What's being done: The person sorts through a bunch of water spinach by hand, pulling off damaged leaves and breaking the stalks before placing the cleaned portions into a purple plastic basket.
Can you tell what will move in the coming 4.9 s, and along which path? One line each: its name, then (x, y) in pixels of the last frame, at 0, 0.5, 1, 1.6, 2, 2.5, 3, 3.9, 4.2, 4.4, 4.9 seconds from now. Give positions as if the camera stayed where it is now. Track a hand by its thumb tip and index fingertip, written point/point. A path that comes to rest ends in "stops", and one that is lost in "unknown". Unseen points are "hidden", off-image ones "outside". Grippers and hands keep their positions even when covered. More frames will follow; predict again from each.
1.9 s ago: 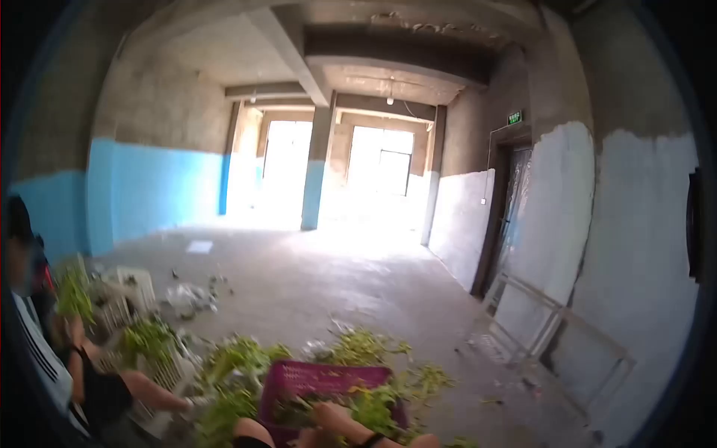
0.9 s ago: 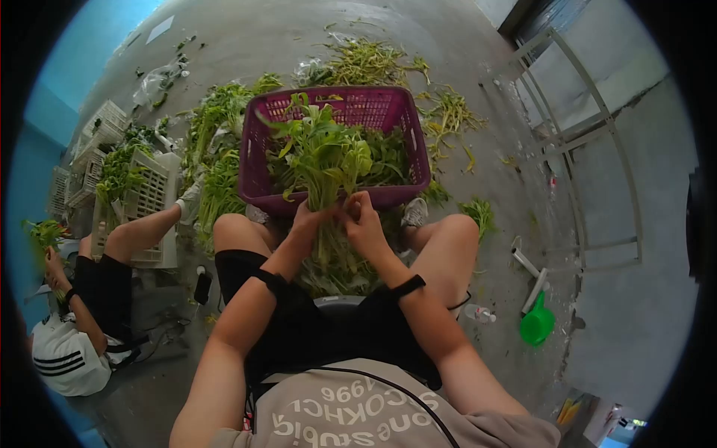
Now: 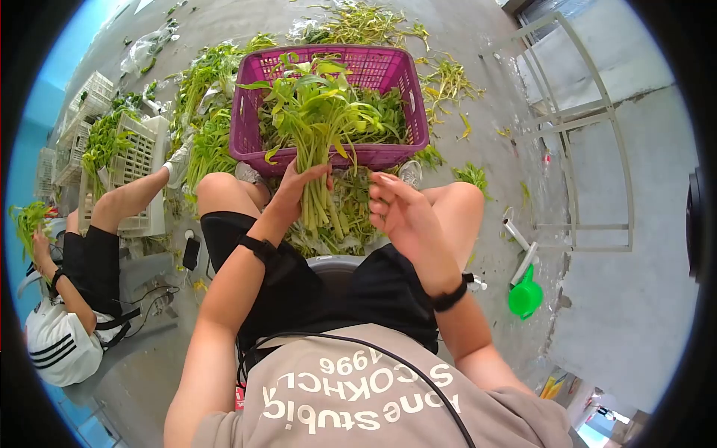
large leafy bunch of water spinach: (315, 140) (326, 163) (329, 141) (366, 133) (389, 141) (406, 135) (383, 143) (361, 139) (368, 133) (368, 138) (373, 138)
single water spinach stalk: hidden hidden hidden hidden (337, 155) (353, 128) (365, 139) (330, 155) (292, 152) hidden hidden
left hand: (326, 166)/(326, 160) (340, 185)/(339, 179) (346, 182)/(338, 163) (344, 174)/(346, 162) (334, 167)/(338, 165) (339, 169)/(337, 157) (349, 174)/(351, 171) (336, 168)/(336, 170) (322, 172)/(322, 181) (336, 164)/(339, 174) (323, 158)/(318, 165)
right hand: (388, 180)/(375, 177) (383, 157)/(372, 162) (339, 177)/(338, 168) (347, 179)/(346, 165) (365, 162)/(367, 158) (379, 159)/(381, 156) (360, 165)/(359, 161) (345, 182)/(347, 169) (350, 173)/(353, 163) stops

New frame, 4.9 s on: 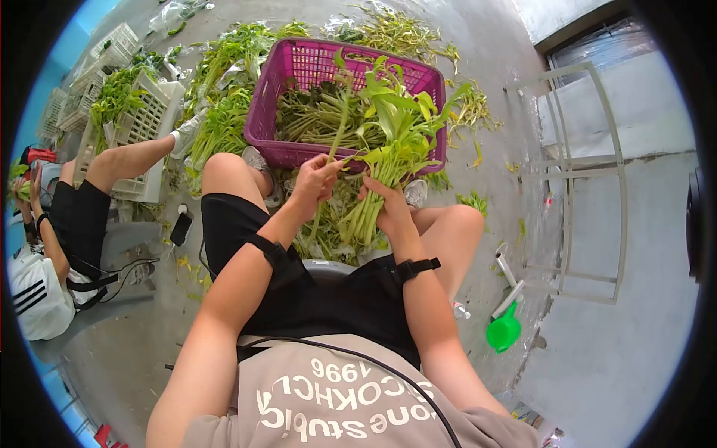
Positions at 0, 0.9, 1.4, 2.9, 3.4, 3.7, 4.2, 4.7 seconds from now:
large leafy bunch of water spinach: (392, 151) (378, 149) (392, 158) (389, 152) (386, 153) (403, 150) (462, 187) (410, 161)
small bunch of water spinach stalks: (335, 143) (337, 151) (331, 140) (332, 144) (347, 161) (350, 162) (339, 144) (345, 153)
left hand: (338, 161)/(332, 166) (350, 175)/(349, 178) (332, 158)/(333, 170) (345, 161)/(339, 170) (366, 187)/(359, 183) (364, 186)/(363, 183) (341, 171)/(347, 166) (348, 176)/(356, 170)
right hand: (367, 179)/(370, 172) (352, 188)/(359, 181) (372, 176)/(374, 171) (364, 176)/(366, 170) (369, 176)/(372, 167) (381, 169)/(382, 164) (452, 168)/(450, 173) (384, 171)/(389, 168)

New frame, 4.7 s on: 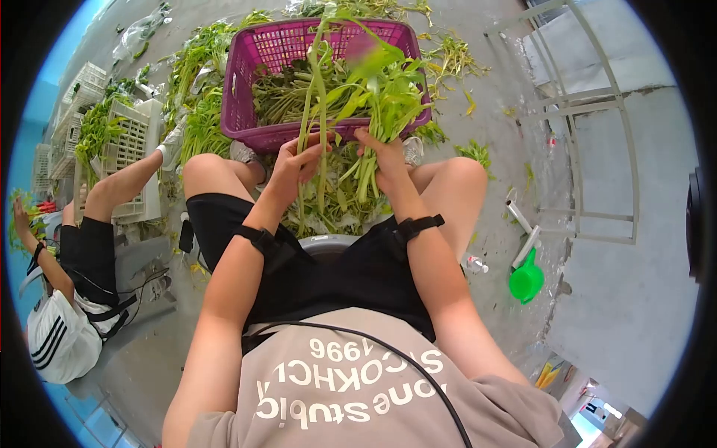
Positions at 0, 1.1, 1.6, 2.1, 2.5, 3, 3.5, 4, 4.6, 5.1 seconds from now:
large leafy bunch of water spinach: (384, 118) (344, 122) (326, 129) (330, 123) (332, 125) (343, 132) (361, 118) (350, 119) (365, 118) (373, 126)
small bunch of water spinach stalks: (313, 123) (276, 110) (270, 111) (265, 110) (261, 115) (266, 114) (285, 116) (303, 121) (313, 121) (326, 126)
left hand: (320, 146)/(329, 138) (298, 124)/(303, 119) (292, 126)/(292, 119) (284, 121)/(290, 122) (273, 121)/(276, 125) (282, 120)/(288, 120) (294, 126)/(302, 136) (318, 136)/(322, 137) (329, 146)/(323, 146) (340, 157)/(335, 154)
right hand: (359, 133)/(365, 129) (331, 171)/(335, 151) (332, 181)/(327, 163) (338, 172)/(335, 157) (325, 177)/(326, 162) (334, 178)/(336, 158) (341, 154)/(346, 142) (330, 159)/(333, 146) (342, 146)/(346, 140) (354, 136)/(355, 129)

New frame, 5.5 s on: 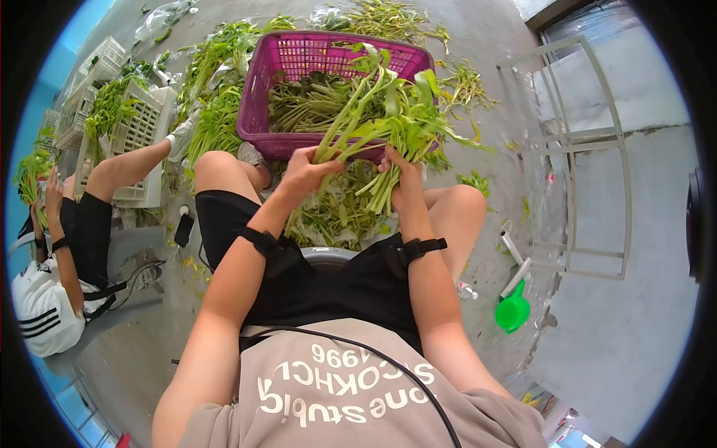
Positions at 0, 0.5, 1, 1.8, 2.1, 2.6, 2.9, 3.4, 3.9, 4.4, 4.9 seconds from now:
large leafy bunch of water spinach: (409, 137) (433, 138) (402, 139) (362, 151) (363, 146) (355, 148) (356, 151) (362, 147) (400, 129) (351, 138) (356, 138)
small bunch of water spinach stalks: (338, 132) (265, 106) (319, 120) (325, 130) (319, 128) (313, 125) (314, 123) (309, 121) (301, 143) (300, 118) (297, 119)
left hand: (341, 163)/(339, 153) (281, 133)/(279, 123) (322, 145)/(326, 137) (333, 154)/(339, 152) (330, 151)/(332, 150) (331, 150)/(328, 145) (332, 150)/(330, 144) (324, 148)/(323, 145) (319, 154)/(309, 167) (314, 135)/(319, 135) (313, 139)/(314, 139)
right hand: (389, 147)/(392, 143) (438, 145)/(433, 150) (380, 152)/(386, 156) (345, 170)/(343, 167) (342, 173)/(345, 168) (337, 179)/(341, 171) (338, 178)/(342, 170) (342, 175)/(346, 167) (372, 154)/(380, 150) (334, 186)/(340, 168) (337, 180)/(341, 169)

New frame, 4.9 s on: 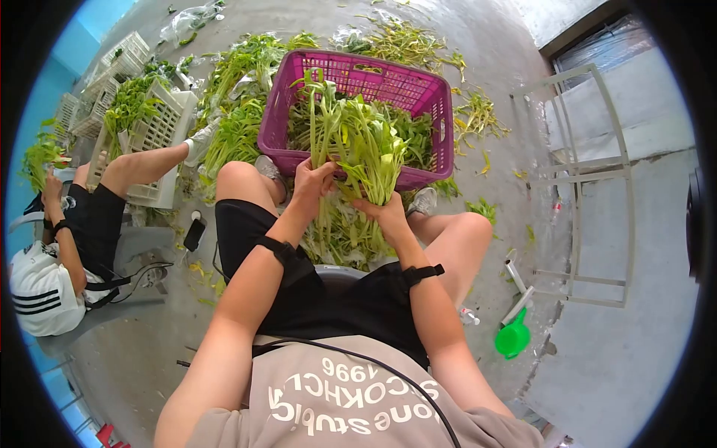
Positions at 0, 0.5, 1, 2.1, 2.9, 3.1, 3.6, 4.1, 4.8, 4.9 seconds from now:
large leafy bunch of water spinach: (375, 162) (371, 162) (409, 162) (375, 164) (380, 165) (381, 165) (383, 160) (396, 163) (387, 168) (392, 171)
small bunch of water spinach stalks: (320, 140) (321, 139) (331, 156) (332, 140) (317, 141) (321, 142) (329, 143) stops
left hand: (334, 161)/(335, 160) (337, 163)/(335, 161) (338, 183)/(335, 182) (342, 160)/(346, 159) (338, 164)/(333, 152) (341, 163)/(338, 154) (342, 165)/(344, 157) (346, 167)/(342, 161) (355, 172)/(353, 174) (354, 170)/(352, 173)
right hand: (354, 202)/(359, 191) (354, 204)/(359, 196) (390, 185)/(392, 174) (356, 201)/(359, 192) (361, 197)/(363, 192) (361, 197)/(363, 191) (361, 196)/(362, 189) (385, 184)/(379, 178) (377, 184)/(372, 178) (378, 184)/(375, 176)

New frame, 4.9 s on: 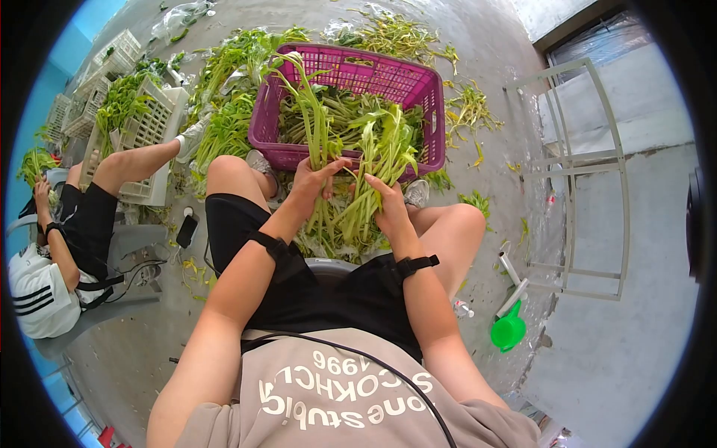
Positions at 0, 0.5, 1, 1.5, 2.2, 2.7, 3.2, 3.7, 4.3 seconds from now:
large leafy bunch of water spinach: (382, 162) (382, 160) (380, 159) (382, 157) (380, 154) (390, 157) (395, 161) (386, 155) (405, 170)
small bunch of water spinach stalks: (317, 140) (317, 141) (324, 141) (325, 142) (330, 146) (318, 149) (300, 133) (340, 147) (307, 136)
left hand: (344, 162)/(341, 164) (342, 162)/(339, 162) (350, 173)/(341, 165) (349, 176)/(339, 163) (352, 178)/(345, 171) (344, 171)/(337, 165) (328, 157)/(322, 158) (357, 179)/(352, 177) (329, 151)/(331, 152)
right hand: (368, 176)/(365, 167) (360, 184)/(363, 169) (357, 185)/(363, 171) (359, 184)/(366, 170) (356, 185)/(359, 172) (361, 176)/(367, 166) (371, 178)/(374, 170) (360, 183)/(364, 171) (393, 170)/(391, 166)

